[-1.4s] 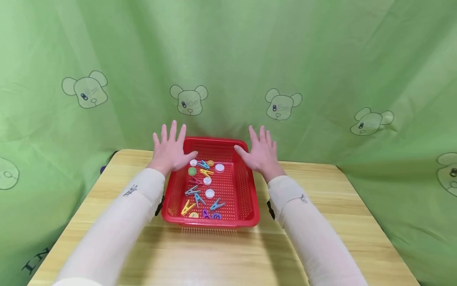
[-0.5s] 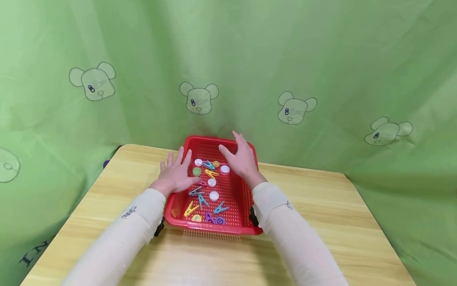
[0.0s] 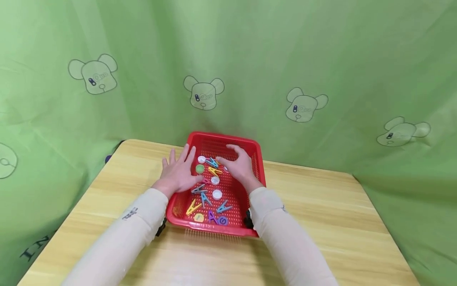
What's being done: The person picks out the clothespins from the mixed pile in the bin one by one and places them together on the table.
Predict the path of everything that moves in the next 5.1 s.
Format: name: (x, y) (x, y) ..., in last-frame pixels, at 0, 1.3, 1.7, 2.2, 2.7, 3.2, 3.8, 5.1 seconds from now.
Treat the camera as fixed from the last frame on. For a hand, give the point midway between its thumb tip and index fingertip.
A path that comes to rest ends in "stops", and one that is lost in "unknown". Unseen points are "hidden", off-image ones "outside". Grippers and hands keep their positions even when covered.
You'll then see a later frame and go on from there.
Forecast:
yellow clothespin: (214, 171) (212, 172) (211, 172) (212, 172) (212, 173) (213, 173) (212, 170) (219, 154)
right hand: (234, 150) (226, 172) (224, 168) (222, 172) (220, 173) (221, 174) (220, 170) (228, 156)

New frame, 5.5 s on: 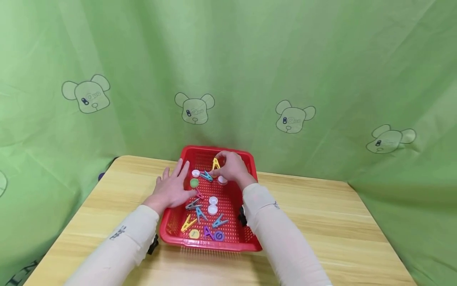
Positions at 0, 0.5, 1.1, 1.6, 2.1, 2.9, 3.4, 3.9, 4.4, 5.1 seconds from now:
yellow clothespin: (216, 164) (223, 160) (233, 157) (242, 155) (254, 159) (272, 167) (278, 173) (278, 180) (277, 183) (275, 186)
right hand: (225, 165) (232, 162) (242, 159) (251, 157) (262, 160) (280, 168) (286, 174) (286, 180) (285, 184) (282, 186)

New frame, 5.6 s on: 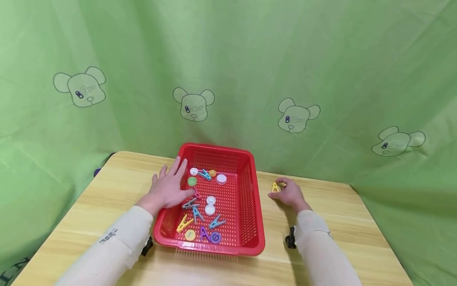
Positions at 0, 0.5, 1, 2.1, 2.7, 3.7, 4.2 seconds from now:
right hand: (282, 188) (285, 182) (283, 168) (256, 151) (239, 152) (223, 164) (221, 169)

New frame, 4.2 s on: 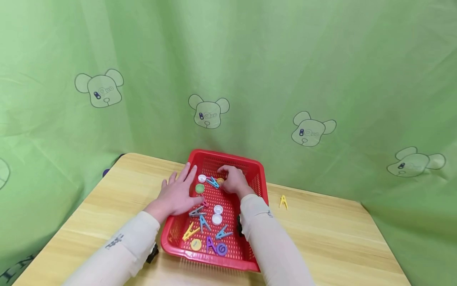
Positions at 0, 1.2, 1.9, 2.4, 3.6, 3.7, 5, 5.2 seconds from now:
light blue clothespin: (213, 183) (212, 183) (211, 184) (212, 184) (214, 174) (214, 174) (240, 163) (245, 163)
right hand: (230, 177) (224, 182) (223, 184) (224, 184) (227, 175) (228, 174) (253, 165) (257, 165)

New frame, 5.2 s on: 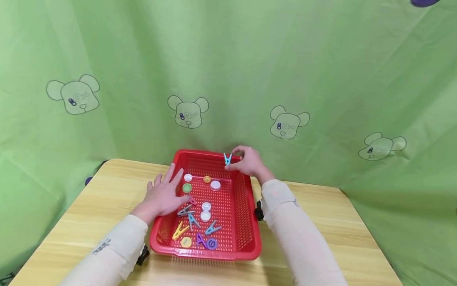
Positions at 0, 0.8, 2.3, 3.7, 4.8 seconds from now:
light blue clothespin: (228, 160) (252, 162) (278, 184) (282, 193) (284, 195)
right hand: (240, 160) (263, 164) (290, 185) (293, 196) (296, 195)

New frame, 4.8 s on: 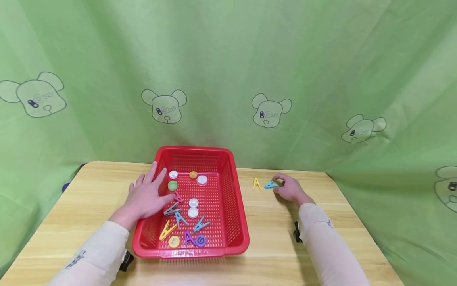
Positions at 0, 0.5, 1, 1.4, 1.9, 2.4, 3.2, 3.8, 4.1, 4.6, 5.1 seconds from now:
right hand: (283, 184) (284, 187) (279, 188) (280, 188) (279, 182) (272, 170) (257, 154) (234, 146) (223, 148) (208, 155) (195, 169)

